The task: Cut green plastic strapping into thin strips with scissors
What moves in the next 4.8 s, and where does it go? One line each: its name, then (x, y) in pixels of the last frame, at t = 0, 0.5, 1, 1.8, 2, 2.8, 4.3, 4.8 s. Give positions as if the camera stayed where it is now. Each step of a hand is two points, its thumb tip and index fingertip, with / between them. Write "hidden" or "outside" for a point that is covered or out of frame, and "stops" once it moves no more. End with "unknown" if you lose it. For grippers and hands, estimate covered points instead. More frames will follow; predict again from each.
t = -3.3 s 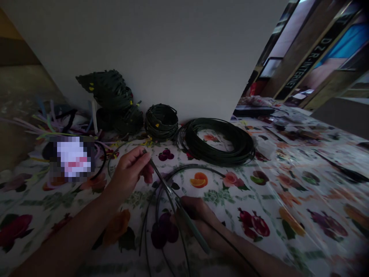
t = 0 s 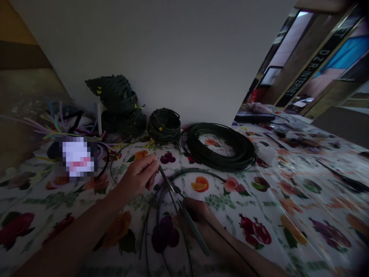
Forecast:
green-handled scissors: (182, 205) (182, 207) (184, 203) (185, 199) (184, 200) (184, 200) (157, 163) (163, 161)
split green plastic strap: (163, 173) (164, 174) (168, 173) (174, 176) (174, 177) (172, 176) (150, 160) (155, 156)
left hand: (161, 161)/(154, 175) (161, 161)/(155, 176) (167, 167)/(163, 178) (176, 178)/(172, 186) (176, 178)/(171, 185) (176, 180)/(171, 186) (149, 160)/(145, 164) (152, 157)/(152, 160)
right hand: (176, 218)/(186, 221) (175, 219)/(188, 225) (178, 213)/(188, 219) (181, 209)/(190, 215) (180, 208)/(188, 215) (179, 208)/(190, 213) (153, 168)/(164, 175) (154, 161)/(163, 168)

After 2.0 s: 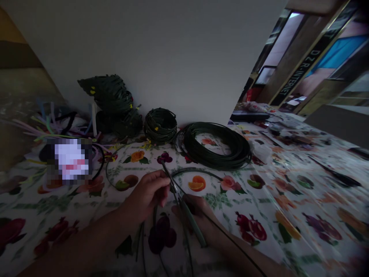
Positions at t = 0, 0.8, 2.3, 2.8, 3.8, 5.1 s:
green-handled scissors: (181, 200) (181, 200) (155, 164) (160, 162) (158, 164) (180, 158)
split green plastic strap: (170, 177) (168, 177) (146, 160) (151, 156) (146, 154) (140, 156)
left hand: (172, 178)/(167, 186) (172, 180)/(167, 187) (145, 161)/(141, 165) (148, 157)/(148, 160) (144, 151)/(144, 152) (135, 146)/(134, 152)
right hand: (176, 208)/(185, 215) (175, 208)/(187, 213) (149, 169)/(161, 175) (150, 161)/(159, 168) (151, 167)/(159, 171) (142, 175)/(144, 162)

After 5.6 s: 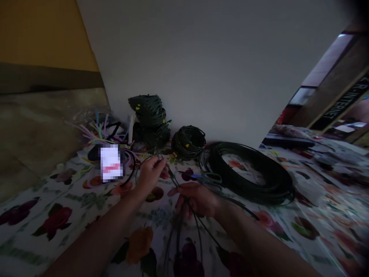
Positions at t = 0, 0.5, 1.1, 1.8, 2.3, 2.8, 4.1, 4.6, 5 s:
split green plastic strap: (172, 177) (178, 186) (190, 192) (174, 172) (180, 170) (183, 185) (191, 195) (185, 191) (165, 183)
left hand: (169, 159)/(166, 166) (173, 162)/(172, 169) (177, 166)/(175, 171) (153, 152)/(154, 153) unknown
right hand: (177, 189)/(169, 195) (183, 201)/(176, 209) (210, 220)/(198, 219) (225, 220)/(209, 216) (224, 219)/(211, 217) (220, 222)/(208, 223) (216, 231)/(201, 227) (210, 240)/(197, 238) (213, 218)/(205, 221)

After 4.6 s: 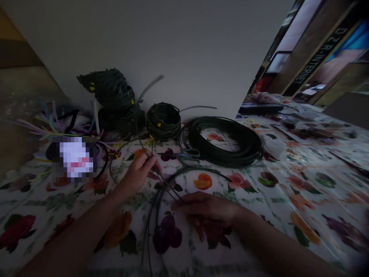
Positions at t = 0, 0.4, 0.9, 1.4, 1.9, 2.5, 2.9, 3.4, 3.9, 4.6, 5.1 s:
split green plastic strap: (158, 171) (136, 168) (145, 185) (149, 190) (139, 172) (138, 181) (137, 184) (129, 182) (127, 179) (124, 175) (133, 168)
wide green plastic strap: (173, 176) (173, 176) (177, 173) (189, 154) (191, 152) (222, 126) (232, 112) (231, 113) (221, 117) (223, 113) (220, 103)
left hand: (158, 156)/(156, 161) (146, 154)/(144, 159) (160, 171)/(152, 179) (165, 175)/(158, 181) (153, 163)/(148, 169) (157, 169)/(151, 174) (159, 168)/(154, 175) (153, 160)/(150, 165) unknown
right hand: (183, 210)/(173, 210) (187, 191)/(181, 194) (209, 170)/(206, 171) (225, 156)/(224, 157) (219, 158)/(220, 157) (221, 156)/(223, 157) (221, 156)/(223, 157) (219, 157)/(223, 156) (217, 159)/(221, 158) (218, 159)/(221, 158) (210, 165)/(213, 167)

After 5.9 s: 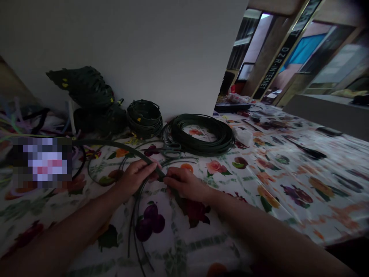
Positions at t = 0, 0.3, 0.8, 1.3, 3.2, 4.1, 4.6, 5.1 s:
green-handled scissors: (168, 149) (168, 149) (168, 149) hidden (179, 146) (198, 125) (189, 134) (186, 138)
split green plastic strap: (124, 159) hidden hidden hidden hidden (81, 149) (87, 151) (85, 151)
wide green plastic strap: (127, 148) (121, 129) (126, 188) (141, 164) (127, 157) hidden hidden hidden
bunch of thin green strips: (142, 185) (142, 183) (129, 181) (144, 156) (129, 178) stops
left hand: (156, 162)/(158, 167) (134, 149)/(135, 150) (149, 161)/(145, 161) (149, 172)/(144, 169) (127, 159)/(129, 155) (93, 143)/(92, 142) (104, 155)/(105, 154) (104, 157)/(106, 152)
right hand: (165, 177)/(170, 184) (164, 172)/(156, 166) (157, 165)/(156, 164) (166, 154)/(164, 154) (186, 147)/(183, 144) (200, 142)/(202, 132) (194, 147)/(195, 138) (193, 150)/(192, 141)

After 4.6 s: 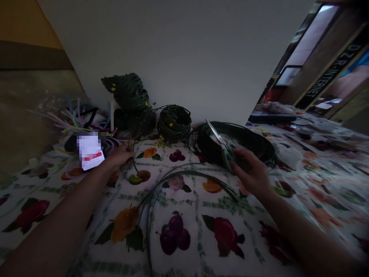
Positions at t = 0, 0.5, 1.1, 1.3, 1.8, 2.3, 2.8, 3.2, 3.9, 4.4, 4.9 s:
green-handled scissors: (223, 145) (219, 150) (224, 153) (223, 155) (221, 159) (203, 185) (200, 189) (195, 189) (195, 192) stops
wide green plastic strap: hidden hidden hidden hidden (92, 114) (131, 120) (126, 122) (120, 123) (120, 126) (122, 125) (129, 121)
left hand: (134, 154)/(135, 152) (134, 155)/(136, 151) (125, 158)/(125, 157) (124, 153)/(122, 152) (102, 135)/(98, 132) (145, 138)/(139, 142) (150, 142)/(146, 142) (145, 137)/(140, 137) (142, 135)/(137, 135) (143, 136)/(139, 137) (152, 144)/(147, 146)
right hand: (229, 162)/(230, 151) (226, 164)/(226, 154) (218, 167)/(218, 162) (216, 169)/(216, 166) (214, 171)/(214, 166) (198, 194)/(203, 198) (196, 202)/(202, 202) (194, 206)/(204, 205) (194, 208)/(205, 205) (194, 208)/(206, 206) (194, 204)/(206, 205)

